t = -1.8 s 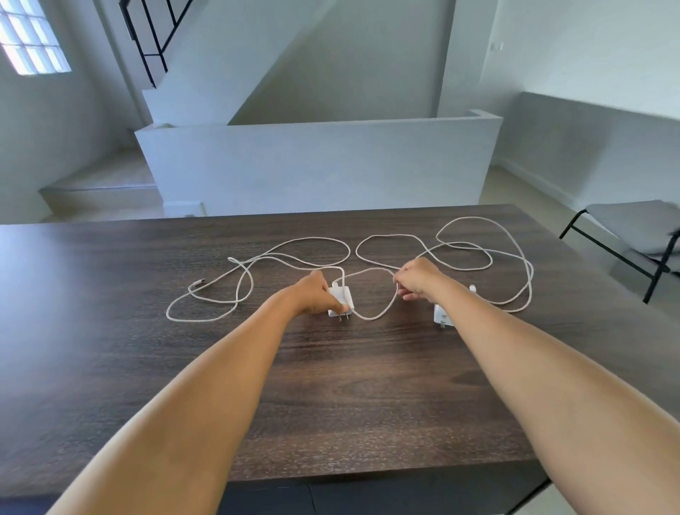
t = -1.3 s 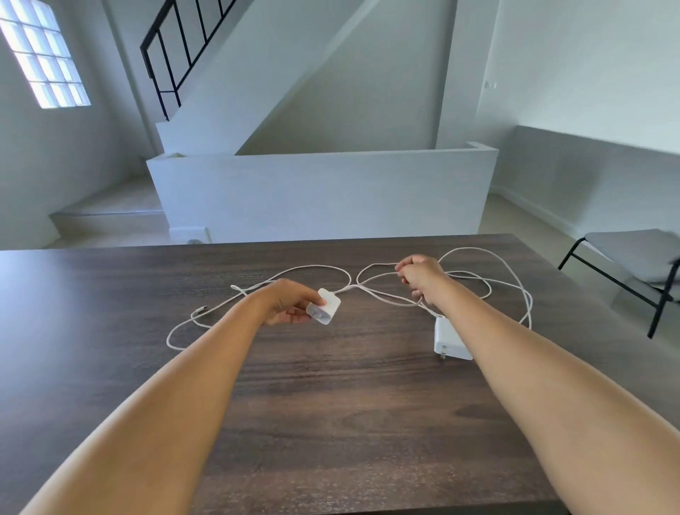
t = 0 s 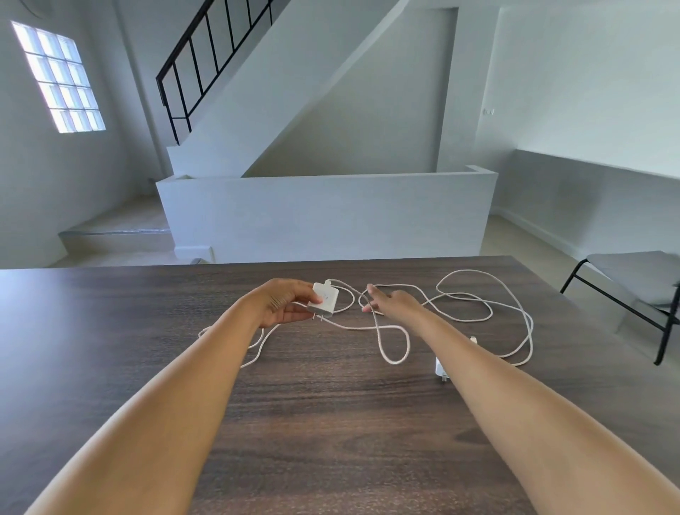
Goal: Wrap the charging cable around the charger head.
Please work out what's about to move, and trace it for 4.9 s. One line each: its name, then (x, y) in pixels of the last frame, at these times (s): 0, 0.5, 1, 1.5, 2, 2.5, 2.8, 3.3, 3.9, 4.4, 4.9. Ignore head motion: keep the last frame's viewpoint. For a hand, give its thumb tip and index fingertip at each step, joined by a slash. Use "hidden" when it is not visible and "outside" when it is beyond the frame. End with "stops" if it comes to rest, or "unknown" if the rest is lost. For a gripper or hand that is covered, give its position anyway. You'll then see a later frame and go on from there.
small white charger with cable: (324, 297) (307, 293) (319, 266) (331, 292) (329, 321) (329, 318) (320, 298) (319, 293) (321, 291) (317, 286) (302, 293)
left hand: (319, 302)/(324, 291) (302, 294)/(296, 297) (319, 269)/(314, 272) (327, 288)/(332, 294) (324, 319)/(327, 328) (328, 317)/(329, 322) (322, 296)/(310, 301) (318, 295)/(303, 296) (322, 290)/(308, 293) (316, 282)/(302, 294) (302, 290)/(285, 297)
right hand: (367, 285)/(363, 314) (346, 294)/(347, 306) (331, 334)/(321, 347) (362, 316)/(369, 330) (364, 295)/(362, 298) (375, 295)/(365, 300) (362, 299)/(359, 306) (368, 291)/(373, 298) (368, 302)/(371, 288) (377, 299)/(369, 288) (381, 291)/(373, 289)

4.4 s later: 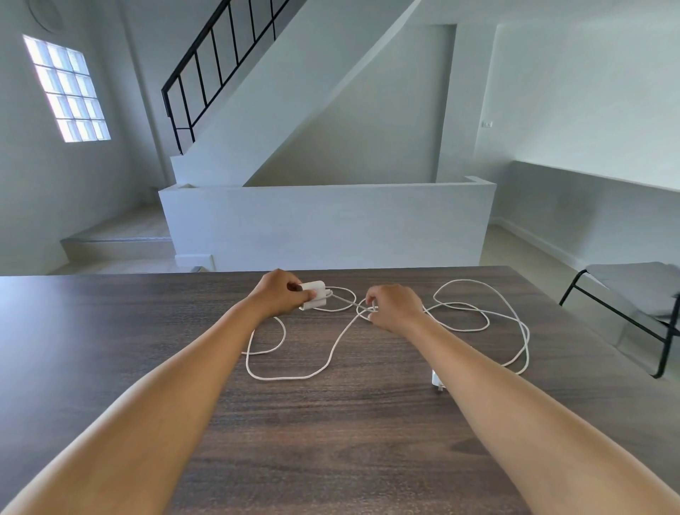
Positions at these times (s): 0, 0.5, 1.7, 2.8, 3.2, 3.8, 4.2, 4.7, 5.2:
small white charger with cable: (314, 295) (300, 302) (292, 293) (303, 332) (301, 280) (319, 257) (310, 327) (299, 262) (300, 239)
left hand: (314, 291)/(300, 302) (300, 299)/(283, 305) (287, 293)/(270, 301) (312, 319)/(299, 323) (295, 271)/(287, 284) (310, 249)/(318, 259) (317, 312)/(308, 321) (289, 256)/(282, 275) (293, 235)/(301, 244)
right hand: (374, 308)/(366, 297) (378, 300)/(370, 298) (337, 290)/(338, 306) (333, 307)/(348, 311) (335, 295)/(337, 309) (342, 315)/(338, 332) (338, 288)/(350, 298) (330, 281)/(331, 294) (338, 288)/(334, 309)

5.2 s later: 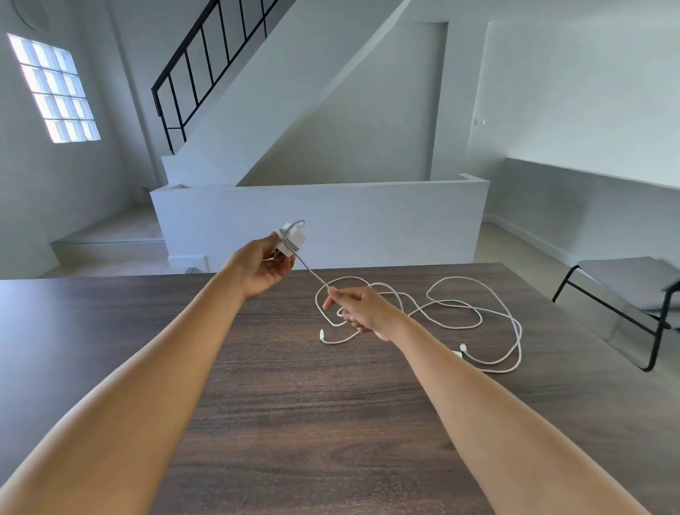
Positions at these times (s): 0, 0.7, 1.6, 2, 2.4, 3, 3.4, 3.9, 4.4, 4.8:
small white charger with cable: (290, 239) (281, 320) (303, 252) (303, 323) (284, 284) (277, 254) (301, 291) (287, 318) (284, 261) (311, 254)
left hand: (284, 234)/(292, 243) (293, 306)/(274, 313) (295, 244)/(300, 254) (305, 310)/(302, 322) (278, 272)/(267, 286) (274, 249)/(271, 257) (295, 281)/(300, 298) (296, 303)/(278, 308) (275, 255)/(271, 265) (305, 252)/(306, 257)
right hand: (330, 287)/(326, 309) (321, 290)/(337, 304) (320, 295)/(316, 322) (329, 293)/(355, 315) (312, 275)/(318, 299) (308, 300)/(300, 321) (325, 292)/(336, 321) (319, 282)/(338, 300) (314, 287)/(319, 309) (333, 296)/(340, 325)

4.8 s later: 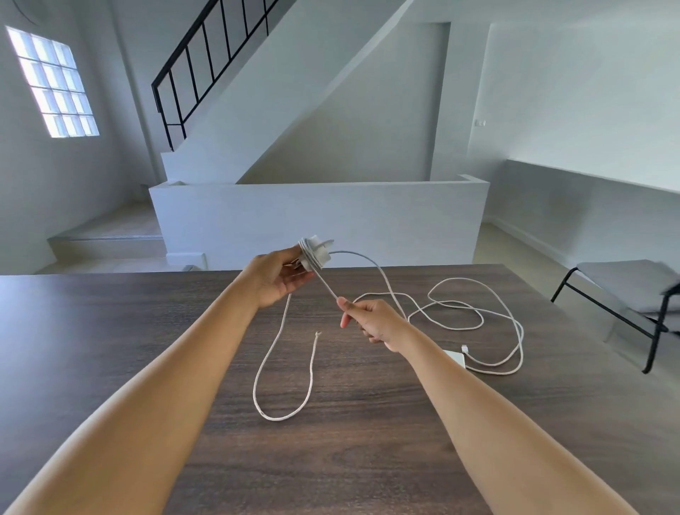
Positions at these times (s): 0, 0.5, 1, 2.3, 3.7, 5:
small white charger with cable: (313, 253) (310, 311) (295, 268) (303, 322) (295, 284) (308, 308)
left hand: (307, 250)/(308, 255) (312, 294)/(307, 303) (286, 263)/(278, 262) (309, 315)/(306, 327) (293, 274)/(293, 285) (314, 293)/(303, 301)
right hand: (336, 296)/(342, 325) (339, 290)/(356, 305) (324, 284)/(326, 296) (329, 303)/(361, 322) (336, 291)/(337, 338) (333, 259)/(341, 273)

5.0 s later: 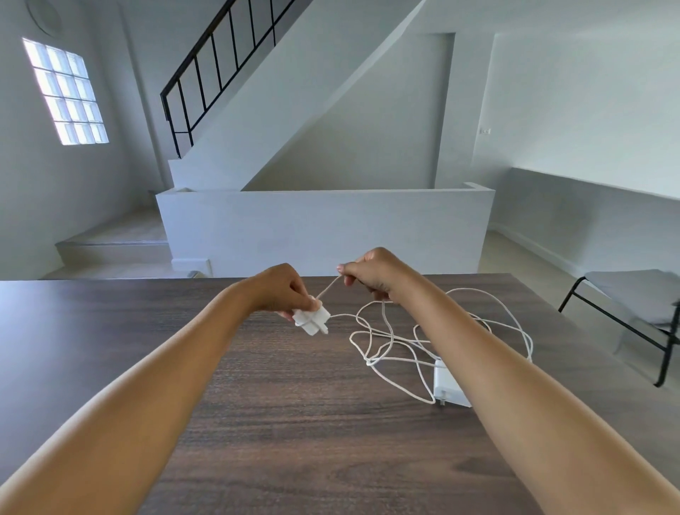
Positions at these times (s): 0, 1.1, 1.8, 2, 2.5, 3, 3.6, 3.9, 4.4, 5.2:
small white charger with cable: (312, 319) (307, 324) (304, 252) (313, 277) (307, 276) (311, 272) (283, 313) (291, 272) (294, 257) (293, 306)
left hand: (318, 303)/(307, 311) (315, 306)/(309, 314) (294, 241)/(298, 251) (312, 257)/(312, 276) (298, 261)/(288, 288) (305, 259)/(310, 272) (288, 295)/(273, 306) (287, 268)/(273, 263) (286, 246)/(292, 253) (306, 284)/(286, 299)
right hand: (338, 269)/(346, 283) (329, 284)/(351, 296) (323, 309)/(320, 333) (340, 298)/(346, 323) (327, 284)/(324, 299) (318, 320)/(313, 338) (324, 289)/(332, 307) (312, 297)/(301, 307) (315, 303)/(303, 315) (338, 266)/(367, 281)

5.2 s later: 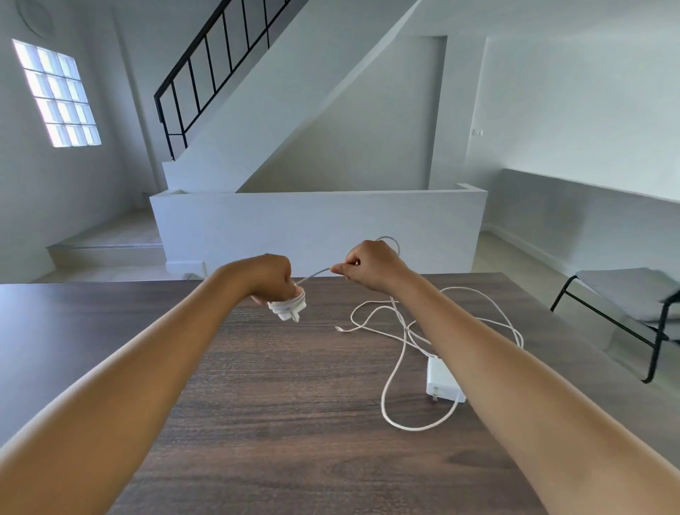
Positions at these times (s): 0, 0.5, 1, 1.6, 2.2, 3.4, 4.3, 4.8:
small white charger with cable: (288, 306) (279, 246) (297, 246) (281, 259) (291, 248) (277, 242) (270, 314) (266, 259)
left hand: (301, 283)/(281, 299) (262, 238)/(268, 262) (295, 231)/(304, 245) (274, 242)/(261, 267) (279, 235)/(292, 245) (268, 235)/(277, 241) (280, 295)/(266, 304) (255, 254)/(257, 277)
right hand: (332, 266)/(361, 281) (319, 282)/(317, 303) (337, 274)/(337, 298) (317, 264)/(317, 284) (316, 278)/(318, 304) (318, 307)/(321, 325) (347, 284)/(345, 292) (328, 297)/(323, 298)

